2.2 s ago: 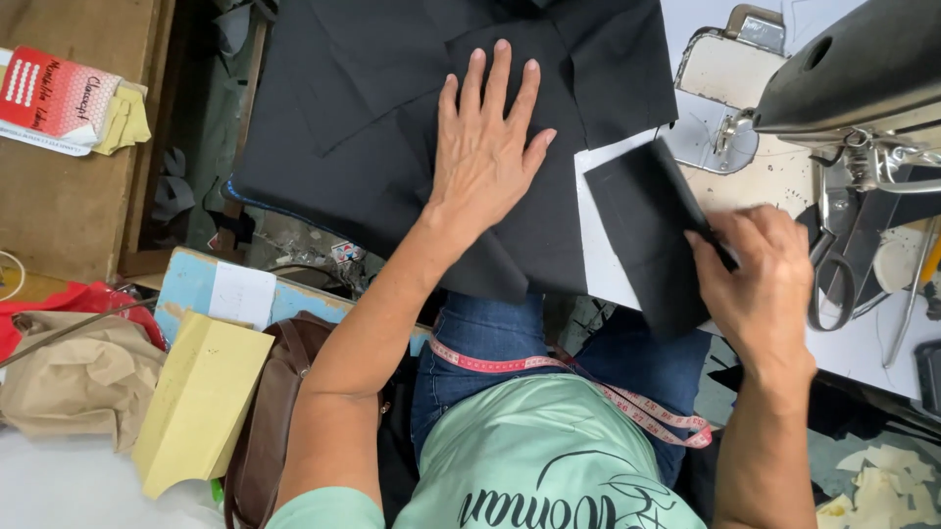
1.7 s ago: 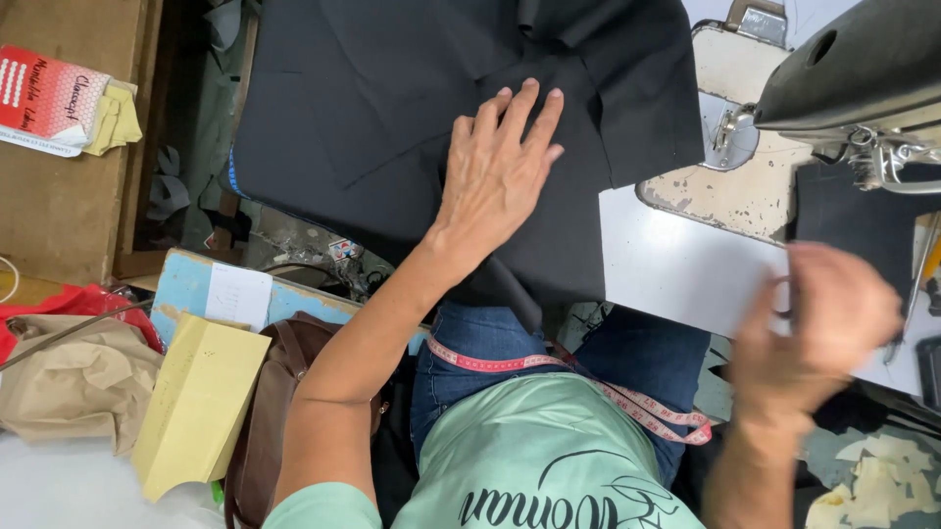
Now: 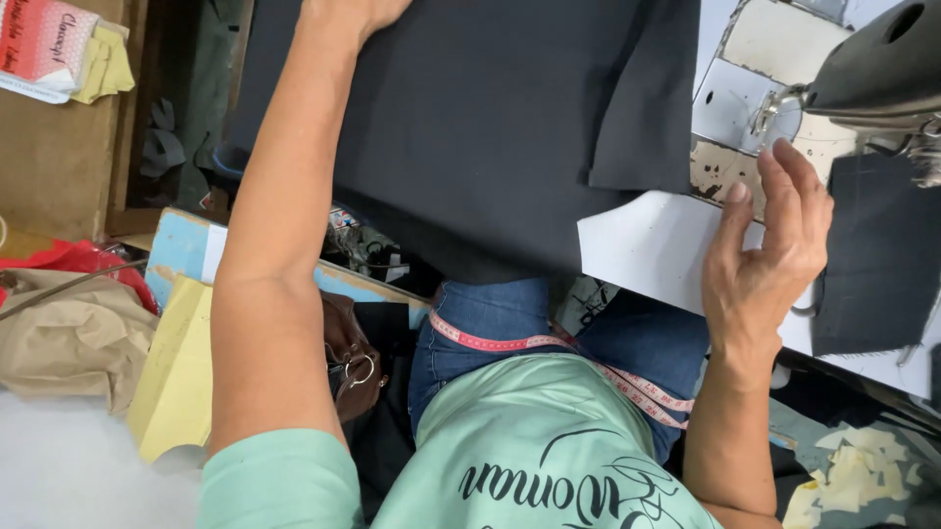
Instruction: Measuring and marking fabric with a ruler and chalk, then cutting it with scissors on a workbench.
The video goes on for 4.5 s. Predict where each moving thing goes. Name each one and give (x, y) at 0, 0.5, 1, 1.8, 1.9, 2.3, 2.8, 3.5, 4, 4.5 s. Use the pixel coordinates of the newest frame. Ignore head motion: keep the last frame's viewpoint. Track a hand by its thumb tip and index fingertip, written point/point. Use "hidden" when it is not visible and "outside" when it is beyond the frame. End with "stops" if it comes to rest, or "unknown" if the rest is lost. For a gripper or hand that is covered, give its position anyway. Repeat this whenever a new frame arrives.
large black fabric panel: hidden (460, 123) (479, 121) (463, 103) (459, 106) (454, 109) (456, 109) (445, 116) stops
right hand: (735, 179)/(759, 150) (675, 169)/(681, 178) (698, 215)/(708, 211) (660, 226)/(665, 228) (668, 232)/(672, 238) (662, 220)/(658, 225) (654, 234)/(664, 206) (633, 257)/(630, 263) (656, 234)/(670, 232) (607, 228)/(610, 249)

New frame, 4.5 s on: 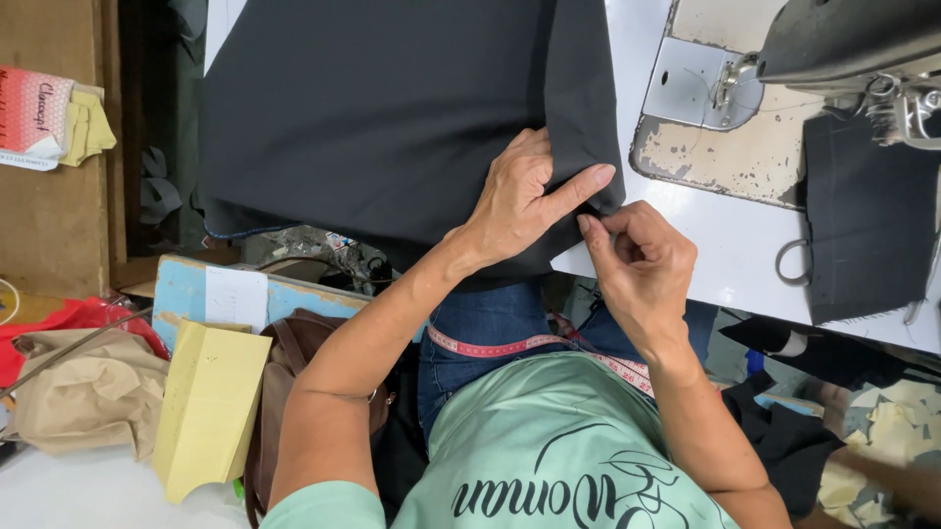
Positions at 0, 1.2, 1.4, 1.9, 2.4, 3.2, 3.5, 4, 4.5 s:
large black fabric panel: (409, 121) (407, 111) (398, 110) (408, 107) (406, 104) (395, 110) (384, 102) (377, 107) (389, 110)
left hand: (608, 176)/(578, 196) (562, 203)/(528, 128) (554, 196)/(548, 127) (584, 199)/(581, 180) (599, 190)/(605, 177) (591, 147)/(590, 138) (569, 132)/(606, 107) (569, 129)/(609, 94) (600, 142)/(616, 143)
right hand: (589, 215)/(595, 236) (587, 223)/(609, 153) (596, 188)/(588, 176) (615, 198)/(637, 167) (627, 197)/(634, 198) (596, 260)/(589, 282) (537, 256)/(534, 238) (545, 239)/(543, 220) (562, 208)/(552, 211)

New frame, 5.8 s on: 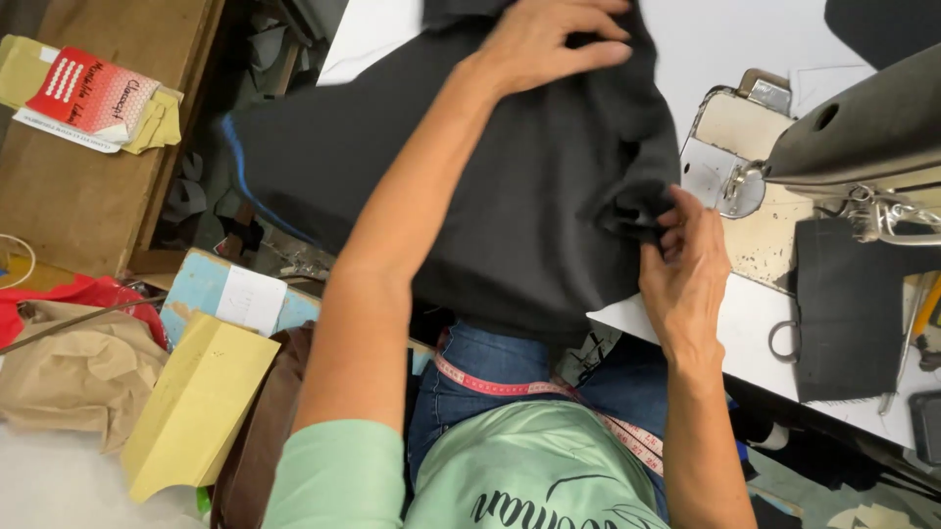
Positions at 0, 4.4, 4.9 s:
large black fabric panel: (493, 169) (519, 163) (501, 153)
right hand: (662, 251)/(672, 192) (753, 261)/(748, 247) (689, 327)/(667, 336)

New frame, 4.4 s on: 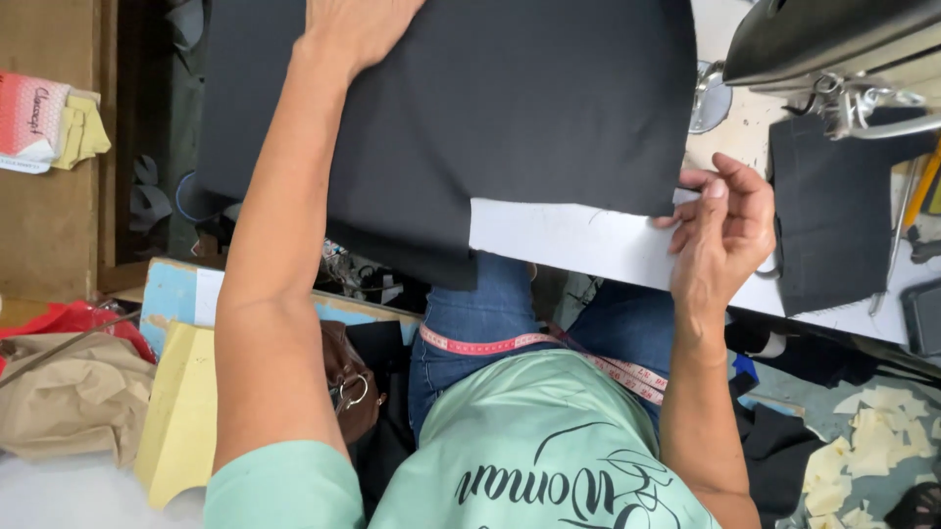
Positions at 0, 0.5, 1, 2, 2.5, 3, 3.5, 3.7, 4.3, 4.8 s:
large black fabric panel: (456, 110) (434, 103) (417, 98) outside (411, 92) (416, 114) (451, 100) (470, 94) (425, 89) (442, 85)
right hand: (723, 180)/(718, 164) (659, 264)/(638, 276) (439, 298)/(441, 269) outside (681, 37)/outside (524, 122)/(570, 28) (483, 213)/(513, 108) (495, 224)/(528, 113) (531, 292)/(558, 188) (593, 309)/(618, 233)

